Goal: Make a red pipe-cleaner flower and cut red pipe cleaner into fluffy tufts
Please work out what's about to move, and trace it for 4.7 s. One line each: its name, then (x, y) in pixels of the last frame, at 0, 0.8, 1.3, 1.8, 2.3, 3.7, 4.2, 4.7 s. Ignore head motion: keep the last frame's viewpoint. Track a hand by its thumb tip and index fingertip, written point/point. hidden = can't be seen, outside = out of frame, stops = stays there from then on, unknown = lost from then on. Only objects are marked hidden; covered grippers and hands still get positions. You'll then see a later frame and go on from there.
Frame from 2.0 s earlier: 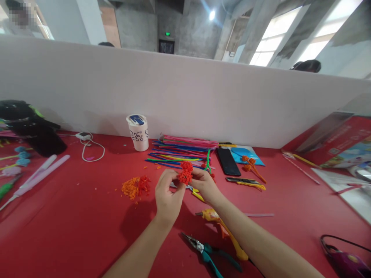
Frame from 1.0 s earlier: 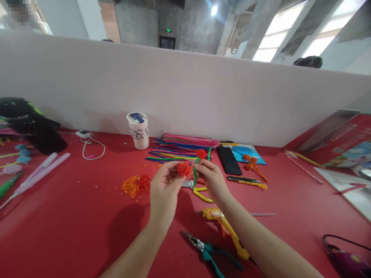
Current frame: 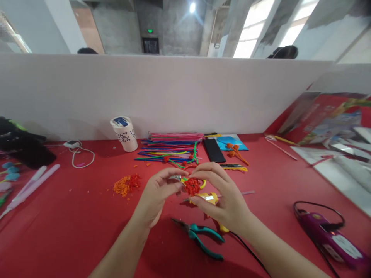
red pipe-cleaner flower with green stem: (192, 186) (180, 220) (172, 220) (171, 218) (168, 215) (165, 216) (168, 217) (168, 214)
teal-handled pliers: (195, 232) (193, 233) (223, 238) (214, 245) (211, 239) (207, 237) (209, 235) (210, 233)
left hand: (184, 188)/(187, 178) (183, 232)/(181, 213) (170, 224)/(172, 210) (169, 221)/(170, 210) (169, 220)/(168, 208) (167, 221)/(167, 210) (170, 221)/(172, 212) (170, 217)/(168, 207)
right hand: (193, 196)/(191, 181) (199, 247)/(193, 232) (232, 262)/(224, 271) (215, 263)/(209, 257) (215, 249)/(210, 248) (213, 246)/(209, 248) unknown

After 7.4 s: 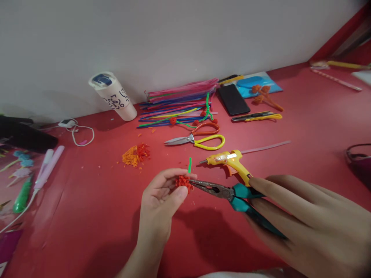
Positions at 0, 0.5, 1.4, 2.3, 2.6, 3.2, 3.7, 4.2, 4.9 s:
right hand: (255, 215)/(242, 211) (257, 215)/(243, 214) (253, 209)/(242, 210) (256, 213)/(242, 214) (253, 210)/(240, 209) (258, 211)/(246, 208) (249, 208)/(244, 209) (251, 210)/(240, 207) (256, 210)/(248, 210)

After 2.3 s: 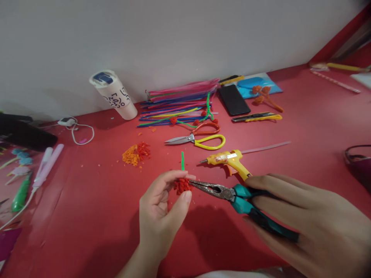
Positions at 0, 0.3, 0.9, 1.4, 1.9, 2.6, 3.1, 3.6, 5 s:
red pipe-cleaner flower with green stem: (182, 185) (185, 185) (185, 184) (183, 182) (186, 183) (184, 181) (188, 184) (188, 185) (157, 140)
teal-handled pliers: (241, 198) (241, 197) (240, 195) (243, 197) (242, 195) (241, 196) (247, 192) (245, 194) (264, 182)
left hand: (188, 190)/(186, 175) (187, 189)/(187, 175) (185, 184)/(185, 173) (186, 186)/(185, 174) (187, 186)/(186, 174) (186, 185)/(181, 172) (190, 191)/(185, 173) (191, 190)/(186, 174) (160, 143)/(159, 137)
right hand: (258, 212)/(243, 212) (254, 209)/(242, 208) (259, 210)/(247, 207) (251, 207)/(245, 208) (253, 208)/(241, 206) (257, 208)/(249, 208) (261, 204)/(250, 206) (258, 204)/(251, 208) (265, 198)/(259, 199)

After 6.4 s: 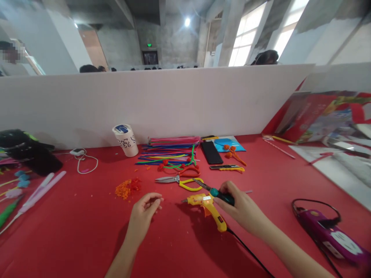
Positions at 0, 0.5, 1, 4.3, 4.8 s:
teal-handled pliers: (214, 192) (223, 180) stops
yellow hot glue gun: (208, 205) (208, 205) (220, 203) (250, 197) (250, 197)
left hand: (160, 200)/(161, 198) (164, 206)/(166, 205) (163, 204)/(164, 204) unknown
right hand: (216, 196)/(221, 194) (224, 181)/(219, 176) (238, 214)/(230, 206) (181, 148)/(180, 143) (189, 137)/(187, 139)

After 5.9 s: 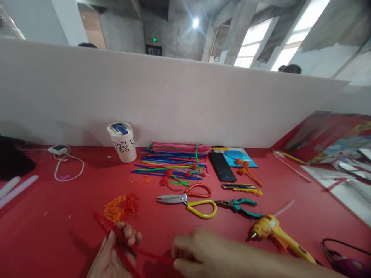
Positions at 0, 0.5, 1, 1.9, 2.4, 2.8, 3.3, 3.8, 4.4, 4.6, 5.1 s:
bunch of red pipe cleaners: (128, 251) (125, 233) (129, 237) (139, 250) outside outside outside outside outside outside outside
red pipe-cleaner flower with long green stem: (197, 158) (197, 158) (207, 163) (215, 167) stops
left hand: (117, 231)/(121, 226) (128, 229)/(131, 235) unknown
right hand: (182, 251)/(181, 254) (197, 158)/(196, 151) (209, 161)/(208, 156) (209, 238)/(201, 239) outside outside outside outside outside outside (233, 273)/(214, 267)

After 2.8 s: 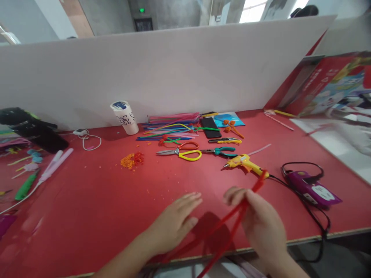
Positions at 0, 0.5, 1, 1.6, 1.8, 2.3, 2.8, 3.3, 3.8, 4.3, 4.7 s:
bunch of red pipe cleaners: (235, 216) (243, 218) (235, 212) (229, 209) (228, 213) (186, 178) (180, 172) (180, 171) (182, 172) (171, 168) (164, 172)
left hand: (202, 224)/(210, 208) (181, 194)/(180, 172) (191, 188)/(191, 169) (171, 214)/(177, 187) (154, 176)/(158, 163) (185, 178)/(190, 184) (183, 173)/(184, 178) (183, 173)/(185, 181) (184, 174)/(186, 180) (175, 168)/(175, 172) (167, 172)/(167, 176)
right hand: (241, 192)/(229, 207) (256, 190)/(248, 202) (245, 186)/(237, 199) (236, 185)/(230, 197) (237, 183)/(229, 196) (191, 164)/(185, 168) (185, 165)/(181, 163) (185, 168)/(183, 172) (185, 169)/(185, 175) (183, 152)/(183, 146) (186, 158)/(187, 154)

